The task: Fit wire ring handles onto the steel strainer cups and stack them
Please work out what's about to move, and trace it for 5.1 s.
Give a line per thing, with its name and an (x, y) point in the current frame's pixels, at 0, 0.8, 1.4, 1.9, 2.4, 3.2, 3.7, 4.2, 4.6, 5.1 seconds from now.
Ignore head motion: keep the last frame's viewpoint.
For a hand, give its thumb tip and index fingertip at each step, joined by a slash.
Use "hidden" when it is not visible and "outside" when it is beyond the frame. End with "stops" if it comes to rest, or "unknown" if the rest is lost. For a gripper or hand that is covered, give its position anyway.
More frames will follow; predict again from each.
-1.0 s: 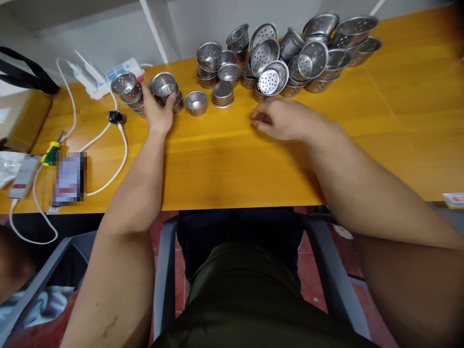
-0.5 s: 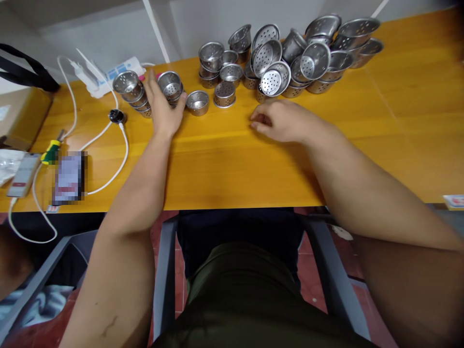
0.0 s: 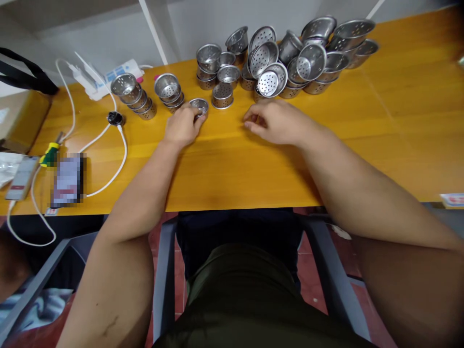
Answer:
steel strainer cup: (198, 108) (229, 116) (230, 121) (230, 123) (198, 94) (165, 80) stops
steel strainer cup: (223, 95) (223, 95) (223, 95) (223, 95) (223, 95) (223, 95) (223, 95) (223, 95) (223, 95) (219, 113)
left hand: (203, 119)/(203, 118) (235, 145)/(228, 96) (237, 144)/(234, 102) (238, 143)/(233, 107) (209, 112)/(192, 80) (177, 85)/(150, 71) unknown
right hand: (245, 125)/(242, 124) (222, 122)/(222, 103) (226, 109)/(227, 107) (220, 105)/(228, 103) (239, 104)/(249, 104) (240, 126)/(240, 123) (235, 129)/(238, 124) (234, 129)/(238, 126) (230, 129)/(234, 124) (228, 128)/(232, 121)

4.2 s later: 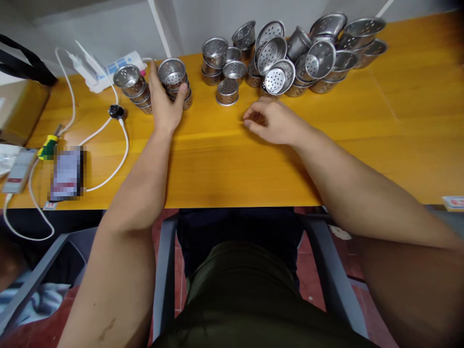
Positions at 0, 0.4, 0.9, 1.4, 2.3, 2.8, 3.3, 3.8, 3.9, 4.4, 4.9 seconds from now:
steel strainer cup: (228, 92) (228, 92) (224, 109) (215, 102) (229, 114) (237, 119) (229, 112) (175, 60) (127, 38) (118, 69) (120, 69)
left hand: (181, 89)/(159, 63) (234, 133)/(237, 93) (231, 127)/(227, 95) (204, 76)/(223, 100) (235, 106)/(230, 109) (230, 131)/(235, 113) (225, 125)/(224, 104) (228, 78)/(203, 32) (200, 54)/(174, 13) (165, 77)/(145, 75) (121, 96)/(100, 67)
right hand: (238, 126)/(242, 123) (234, 126)/(237, 122) (231, 125)/(235, 118) (232, 116)/(232, 109) (228, 120)/(229, 111) (230, 109)/(232, 111) (260, 78)/(250, 74) (247, 112)/(249, 113) (246, 115)/(248, 115) (237, 123)/(249, 121) (241, 120)/(246, 117)

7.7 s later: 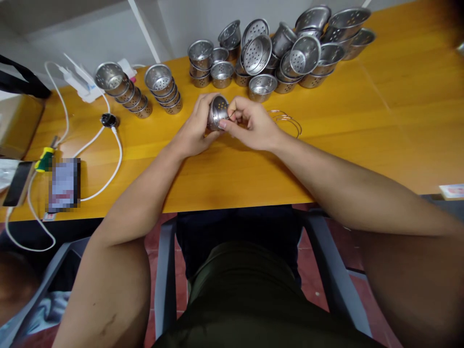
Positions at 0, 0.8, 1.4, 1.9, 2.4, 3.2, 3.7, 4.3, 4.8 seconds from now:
steel strainer cup: (218, 113) (215, 110) (147, 68) (150, 72) (157, 75) (153, 64) stops
steel strainer cup: (262, 88) (262, 88) (262, 88) (262, 88) (262, 88) (261, 88) (233, 103) (219, 123) (220, 120)
left hand: (223, 134)/(221, 96) (220, 132)/(215, 91) (155, 90)/(135, 59) (182, 98)/(173, 69) (202, 97)/(188, 69) (160, 104)/(140, 70) (216, 120)/(202, 92) (227, 150)/(224, 113) (232, 147)/(227, 106)
right hand: (209, 129)/(230, 120) (223, 130)/(236, 125) (231, 132)/(241, 131) (229, 133)/(237, 132) (226, 135)/(237, 132) (257, 106)/(256, 100) (229, 112)/(239, 109) (223, 140)/(225, 142) (217, 130)/(218, 124)

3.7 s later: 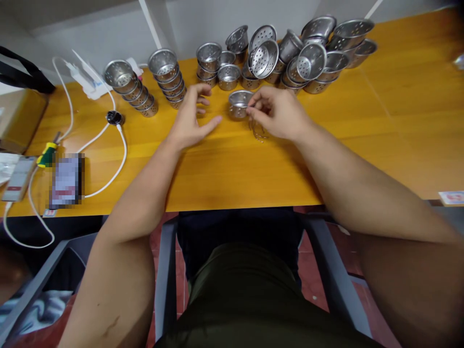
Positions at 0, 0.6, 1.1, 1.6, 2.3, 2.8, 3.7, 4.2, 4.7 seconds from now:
steel strainer cup: (240, 104) (226, 124) (227, 120) (235, 121) (222, 115) (206, 110) (210, 109) stops
steel strainer cup: (264, 59) (264, 59) (264, 59) (264, 59) (264, 59) (264, 59) (253, 56) (224, 105) (228, 109)
left hand: (221, 121)/(209, 93) (232, 151)/(230, 114) (238, 147)/(233, 107) (246, 142)/(241, 107) (231, 130)/(220, 105) (215, 121)/(200, 103) (215, 117)/(201, 85) (226, 127)/(222, 86) (226, 131)/(227, 89)
right hand: (235, 113)/(245, 111) (228, 140)/(230, 143) (223, 131)/(224, 125) (230, 110)/(230, 110) (250, 82)/(254, 85) (245, 100)/(249, 89) (240, 99)/(236, 84) (224, 124)/(214, 107) (220, 132)/(216, 123)

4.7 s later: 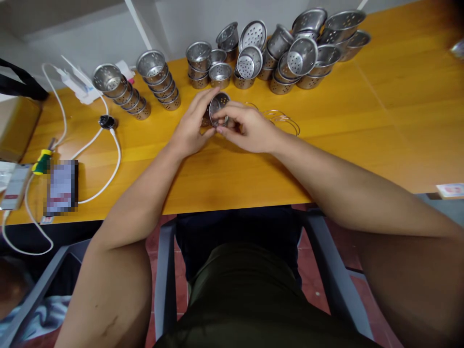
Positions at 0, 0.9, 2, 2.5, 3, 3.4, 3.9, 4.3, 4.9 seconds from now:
steel strainer cup: (218, 110) (225, 118) (201, 104) stops
steel strainer cup: (302, 56) (302, 56) (302, 56) (298, 55) (305, 34) (220, 96) (216, 113) (219, 109) (183, 89)
left hand: (219, 131)/(218, 89) (232, 142)/(226, 103) (207, 119)/(196, 94) (210, 123)/(193, 88) (208, 115)/(195, 80) (229, 135)/(225, 80) (222, 135)/(220, 95) (225, 138)/(219, 99) (193, 104)/(178, 70)
right hand: (212, 133)/(208, 124) (215, 105)/(214, 109) (252, 98)/(247, 101) (280, 70)/(284, 41) (293, 61)/(283, 67) (210, 116)/(232, 108) (212, 115)/(232, 118) (215, 105)/(231, 119) (236, 109)/(250, 117)

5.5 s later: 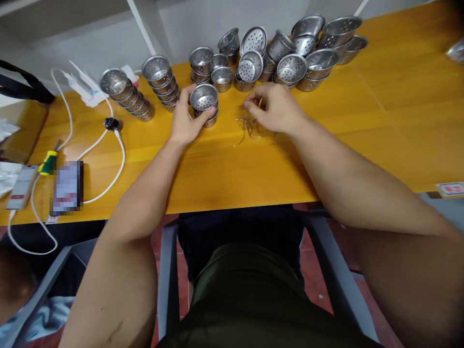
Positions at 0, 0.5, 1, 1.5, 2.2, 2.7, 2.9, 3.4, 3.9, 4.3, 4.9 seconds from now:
steel strainer cup: (291, 70) (288, 68) (233, 91) (221, 110) (215, 100) (198, 84) (203, 87) stops
steel strainer cup: hidden hidden (284, 80) (284, 80) (284, 80) (284, 80) (284, 80) (279, 82) (260, 91) (221, 110) (229, 109)
left hand: (209, 108)/(201, 90) (215, 117)/(188, 70) (232, 135)/(220, 77) (221, 140)/(222, 94) (214, 131)/(200, 82) (196, 101)/(182, 70) (201, 103)/(190, 75) (202, 107)/(190, 74) (225, 125)/(206, 69) (230, 134)/(224, 86) (230, 137)/(226, 88)
right hand: (244, 105)/(246, 107) (280, 90)/(274, 86) (217, 101)/(230, 99) (224, 123)/(238, 126) (260, 69)/(261, 87) (229, 117)/(241, 114) (237, 104)/(248, 107) (274, 88)/(268, 78) unknown

